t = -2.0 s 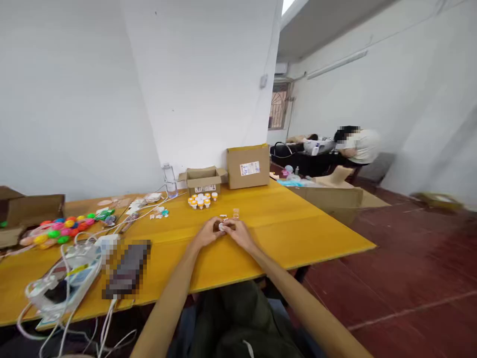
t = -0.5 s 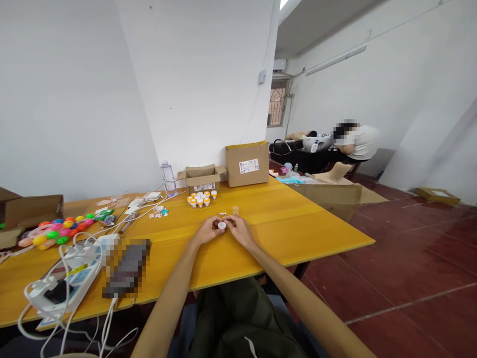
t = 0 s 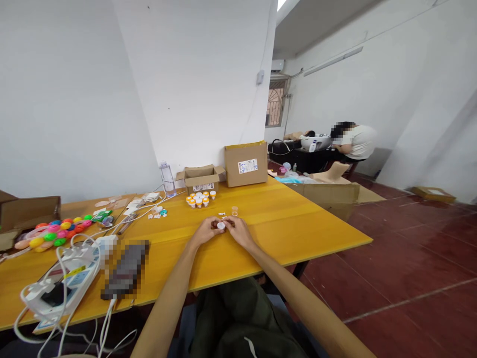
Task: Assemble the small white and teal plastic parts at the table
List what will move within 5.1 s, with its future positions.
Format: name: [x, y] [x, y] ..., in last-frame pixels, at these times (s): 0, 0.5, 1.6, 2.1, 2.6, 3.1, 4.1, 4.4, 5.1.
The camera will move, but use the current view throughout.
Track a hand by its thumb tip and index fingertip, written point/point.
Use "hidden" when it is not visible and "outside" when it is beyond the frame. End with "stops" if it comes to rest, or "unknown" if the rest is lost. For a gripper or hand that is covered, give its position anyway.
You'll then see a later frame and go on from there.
right hand: [223, 223]/[218, 223] [225, 220]/[222, 222] [222, 223]/[221, 218] [221, 226]/[219, 222] [224, 224]/[222, 222] [232, 217]/[225, 217] [230, 222]/[229, 219] [224, 214]/[221, 215] [227, 216]/[221, 218]

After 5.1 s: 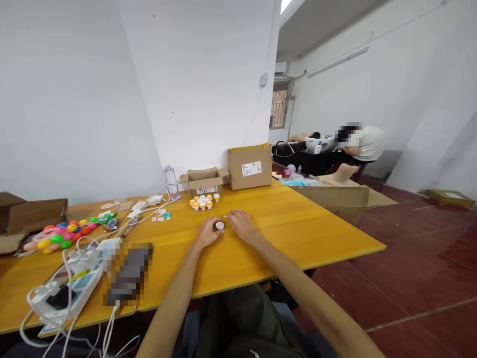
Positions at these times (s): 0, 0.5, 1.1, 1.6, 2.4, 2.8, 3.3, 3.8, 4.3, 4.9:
small white plastic mechanism piece: [226, 216] [220, 219] [214, 215] [219, 218] [220, 217] [221, 218] [222, 217] [223, 218] stops
left hand: [223, 231]/[223, 223] [220, 217]/[221, 220] [215, 213]/[214, 217] [221, 217]/[221, 218] [221, 215]/[221, 217] [225, 217]/[222, 219] [224, 214]/[221, 218] [225, 217]/[223, 219] [227, 221]/[227, 217] [228, 221]/[227, 220]

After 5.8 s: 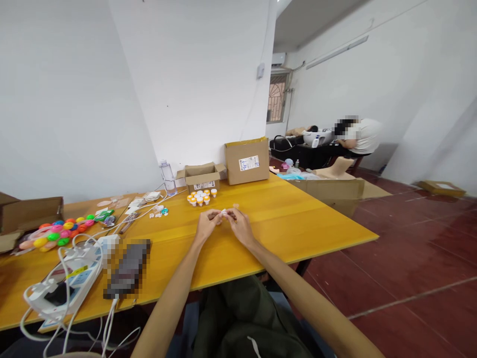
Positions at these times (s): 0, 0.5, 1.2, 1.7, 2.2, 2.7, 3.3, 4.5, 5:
right hand: [224, 214]/[222, 215] [225, 214]/[224, 216] [226, 215]/[224, 217] [225, 214]/[224, 217] [225, 213]/[224, 210] [225, 213]/[223, 213] [222, 216]/[222, 216] [225, 212]/[225, 214] [238, 211]/[235, 210]

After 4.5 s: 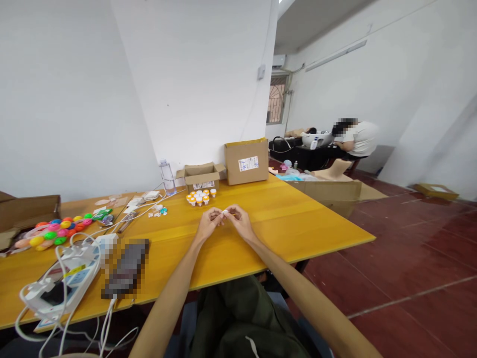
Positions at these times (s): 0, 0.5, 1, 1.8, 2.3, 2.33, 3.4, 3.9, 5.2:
left hand: [226, 215]/[224, 217] [221, 212]/[218, 213] [219, 214]/[217, 209] [223, 219]/[225, 217] stops
right hand: [224, 212]/[225, 214] [237, 211]/[234, 210] [235, 220]/[231, 217] [227, 214]/[226, 213] [225, 215]/[225, 214] [225, 215]/[226, 215] [228, 213]/[225, 212] [227, 214]/[229, 211] [225, 215]/[226, 216]

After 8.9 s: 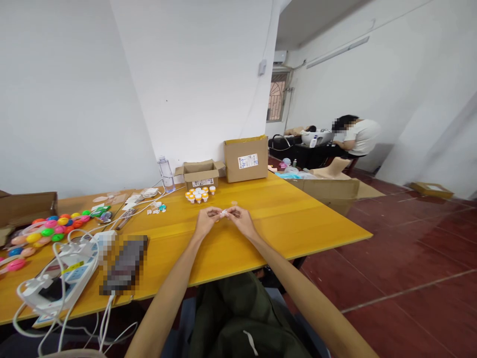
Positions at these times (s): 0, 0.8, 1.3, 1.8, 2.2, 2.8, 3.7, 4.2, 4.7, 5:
left hand: [226, 216]/[222, 213] [225, 216]/[222, 214] [224, 214]/[221, 213] [224, 213]/[222, 211] [224, 213]/[222, 211] [225, 215]/[223, 215] [222, 219]/[220, 207] [223, 226]/[222, 219] [227, 227]/[224, 220] [227, 228]/[223, 222]
right hand: [223, 214]/[225, 215] [224, 214]/[225, 215] [224, 213]/[225, 215] [223, 213]/[226, 213] [223, 213]/[224, 212] [224, 212]/[223, 215] [226, 210]/[224, 213] [223, 214]/[220, 215] [222, 217]/[215, 217] [221, 218]/[215, 218]

